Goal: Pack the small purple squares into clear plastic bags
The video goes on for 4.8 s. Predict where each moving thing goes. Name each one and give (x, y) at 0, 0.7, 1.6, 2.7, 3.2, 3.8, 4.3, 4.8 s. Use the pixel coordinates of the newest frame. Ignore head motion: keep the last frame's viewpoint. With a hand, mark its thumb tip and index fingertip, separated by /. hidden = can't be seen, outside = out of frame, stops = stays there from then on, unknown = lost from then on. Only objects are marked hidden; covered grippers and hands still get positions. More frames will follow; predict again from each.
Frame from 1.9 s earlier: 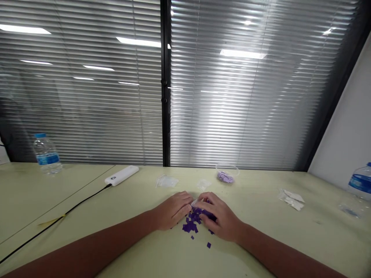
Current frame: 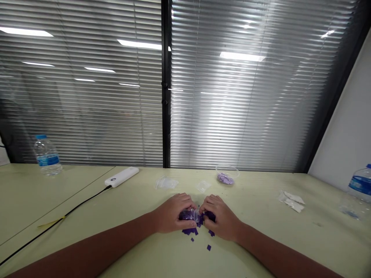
right hand: (208, 217)/(202, 216) (204, 213)/(208, 211) stops

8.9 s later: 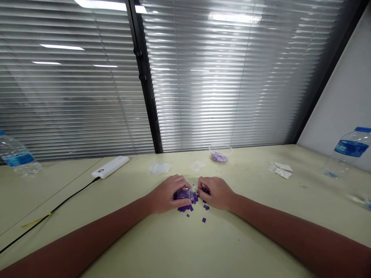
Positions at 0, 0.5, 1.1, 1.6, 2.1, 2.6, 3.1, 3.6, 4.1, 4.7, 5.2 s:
right hand: (201, 191)/(202, 191) (202, 192)/(202, 191) (202, 191)/(203, 190) (202, 191)/(203, 191) (202, 191)/(202, 191) (202, 191)/(202, 191) (201, 191)/(201, 191) (201, 192)/(202, 192) (200, 192)/(199, 193) (196, 190)/(194, 190) (194, 199)/(193, 202)

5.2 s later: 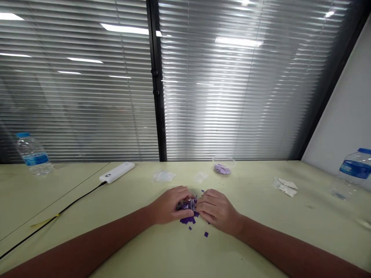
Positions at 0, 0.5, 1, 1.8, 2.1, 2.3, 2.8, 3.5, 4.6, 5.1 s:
small clear plastic bag: (187, 205) (187, 203) (181, 191) (189, 203) (189, 203) (187, 202) (187, 207) (186, 194) stops
pile of small dark purple squares: (192, 217) (192, 217) (192, 217) (192, 217) (192, 217) (192, 217) (192, 217) (192, 217) (192, 217) (195, 209)
left hand: (196, 216)/(195, 205) (195, 211)/(192, 205) (185, 182)/(186, 189) (194, 212)/(194, 199) (195, 211)/(194, 199) (195, 211)/(193, 200) (197, 217)/(195, 207) (192, 198)/(191, 194) (190, 193)/(190, 191) (191, 196)/(191, 193)
right hand: (198, 210)/(197, 213) (198, 205)/(196, 207) (200, 200)/(197, 189) (201, 203)/(201, 207) (200, 203)/(200, 207) (200, 200)/(198, 204) (198, 209)/(194, 210) (201, 200)/(197, 194) (202, 200)/(208, 202) (197, 212)/(204, 207)

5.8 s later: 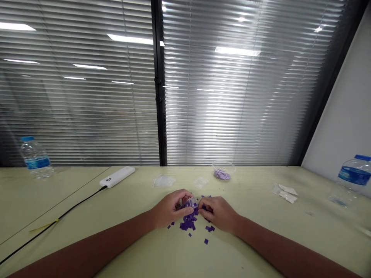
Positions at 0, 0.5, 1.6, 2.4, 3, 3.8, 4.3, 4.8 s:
left hand: (192, 209)/(193, 200) (194, 213)/(195, 204) (193, 214)/(194, 203) (195, 220)/(193, 210) (189, 197)/(186, 197) (191, 204)/(190, 198) stops
right hand: (201, 210)/(201, 212) (204, 200)/(202, 203) (210, 212)/(205, 211) (199, 211)/(192, 209) (196, 230)/(189, 215) (196, 225)/(190, 211) (198, 216)/(196, 211) (200, 211)/(197, 213)

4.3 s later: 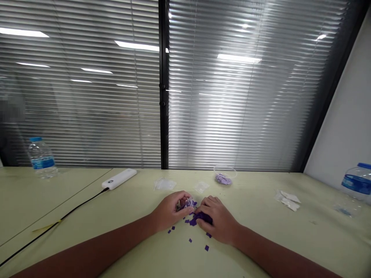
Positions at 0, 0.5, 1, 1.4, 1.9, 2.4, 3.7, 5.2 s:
small clear plastic bag: (186, 204) (186, 205) (187, 208) (187, 214) (187, 210) (187, 208) (188, 212) (188, 214)
left hand: (192, 208)/(191, 203) (192, 209)/(192, 203) (194, 215)/(193, 208) (195, 225)/(196, 211) (194, 217)/(193, 209) (193, 214)/(193, 206) (196, 222)/(197, 209) (196, 225)/(197, 210)
right hand: (199, 220)/(197, 216) (200, 216)/(198, 218) (204, 206)/(199, 207) (199, 215)/(195, 217) (201, 215)/(196, 215) (202, 211)/(202, 214) (201, 217)/(201, 221) (203, 220)/(201, 221)

